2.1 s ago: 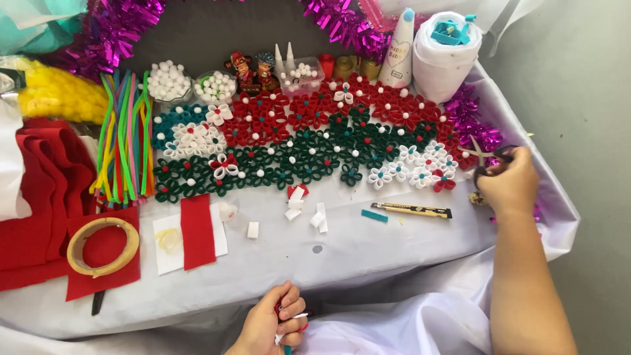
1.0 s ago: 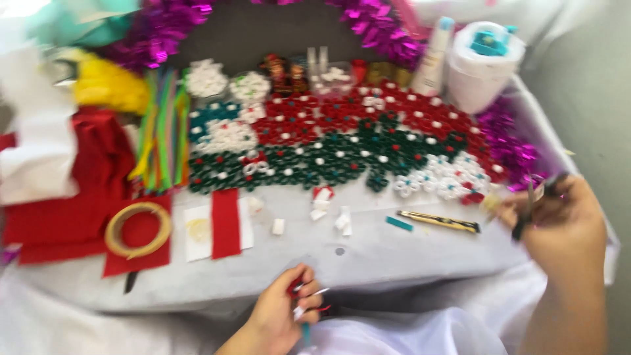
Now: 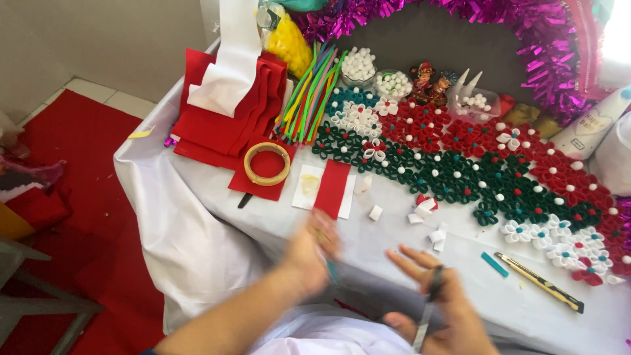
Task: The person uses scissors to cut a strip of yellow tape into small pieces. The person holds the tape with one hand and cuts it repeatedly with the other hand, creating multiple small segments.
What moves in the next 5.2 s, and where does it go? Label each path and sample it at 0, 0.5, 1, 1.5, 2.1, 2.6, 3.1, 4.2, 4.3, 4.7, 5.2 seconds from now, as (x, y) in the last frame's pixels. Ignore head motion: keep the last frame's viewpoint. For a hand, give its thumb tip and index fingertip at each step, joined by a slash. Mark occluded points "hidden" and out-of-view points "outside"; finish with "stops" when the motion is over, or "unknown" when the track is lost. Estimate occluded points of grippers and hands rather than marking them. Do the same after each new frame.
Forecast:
black-handled scissors: (429, 308) (559, 320) outside outside (492, 299) (423, 217) (405, 174) (452, 172) (474, 188) (611, 319) (612, 350)
yellow utility knife: (540, 282) (540, 282) (540, 282) (540, 282) (467, 277) (372, 243) stops
red and white felt flower: (374, 150) (374, 150) (374, 150) (374, 150) (374, 150) (374, 150) (374, 150) (417, 152) (442, 164) (576, 269) (575, 309)
bunch of red, white and teal felt scraps: (325, 251) hidden hidden hidden (174, 160) stops
left hand: (321, 210)/(319, 223) (193, 146)/(185, 130) (179, 153)/(155, 112) (225, 145)/(210, 117) (225, 157)/(222, 138) (224, 159)/(216, 141) (226, 162)/(222, 142) (224, 160)/(220, 140) (225, 161)/(219, 142) (217, 163)/(211, 145) (226, 167)/(225, 147)
right hand: (389, 318)/(421, 297) (508, 313)/(559, 307) (569, 320)/(629, 322) (598, 328)/outside (486, 315)/(495, 291) (398, 225)/(423, 216) (400, 184)/(418, 184) (448, 184)/(463, 194) (474, 207)/(491, 211) (599, 337)/outside outside

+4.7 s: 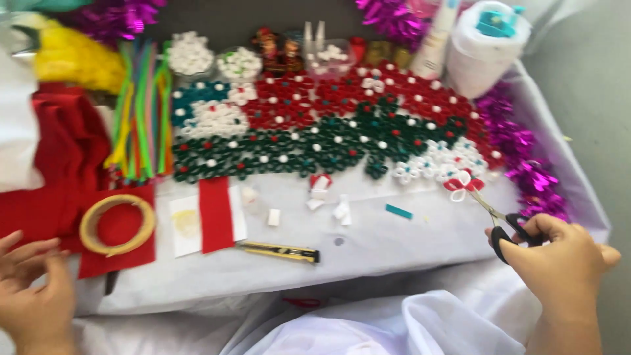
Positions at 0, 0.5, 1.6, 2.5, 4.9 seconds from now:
black-handled scissors: (499, 218) (509, 236) (539, 185) (506, 236) (529, 175)
red and white felt flower: (462, 185) (477, 215) (499, 181) stops
left hand: (52, 250)/(23, 236) (66, 250)/(47, 229) (139, 268)/(106, 259) (28, 279)/(4, 264) unknown
right hand: (496, 238)/(520, 246) (507, 255)/(526, 262) (509, 184)/(509, 178) (473, 230)/(496, 219) (517, 187)/(548, 178)

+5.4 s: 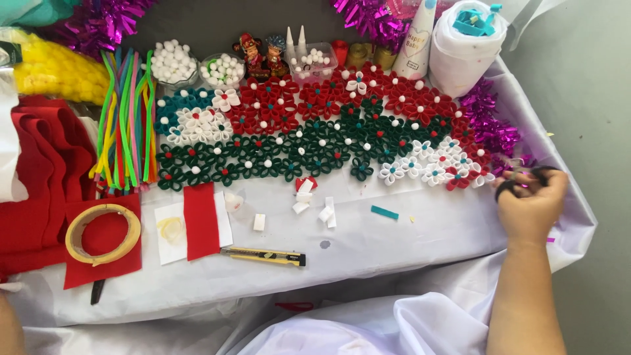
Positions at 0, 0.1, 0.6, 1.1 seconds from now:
black-handled scissors: (523, 177) (541, 182) (520, 212) (465, 207)
right hand: (504, 179)/(535, 172) (513, 172)/(557, 177) (469, 210)/(560, 162) (447, 218)/(447, 213)

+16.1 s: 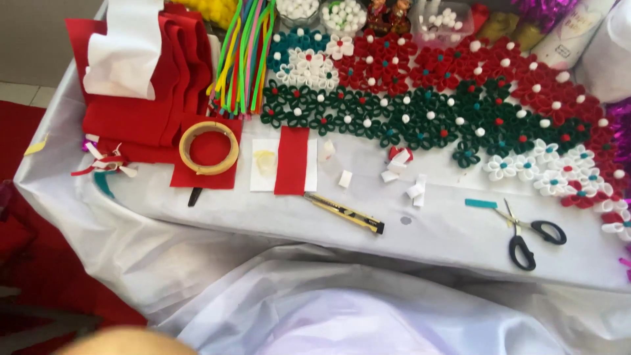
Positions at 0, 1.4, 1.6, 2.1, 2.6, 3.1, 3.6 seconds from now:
black-handled scissors: (520, 226) (520, 226) (520, 226) (520, 226) (517, 225) (530, 238) (545, 256)
strip of yellow tape: (264, 161) (370, 257) (383, 273) (386, 284) (339, 287) (339, 292) (341, 306)
left hand: outside (364, 273)/(366, 258) (373, 279)/(374, 262) (382, 276)/(383, 261) (362, 252)/(364, 243) (368, 255)/(366, 258) (374, 250)/(376, 251)
right hand: (471, 323)/(489, 342) (392, 294)/(393, 271) (393, 283)/(394, 277) (390, 270)/(393, 271) (513, 246)/(535, 223) (524, 257)/(548, 253) (514, 273)/(549, 252)

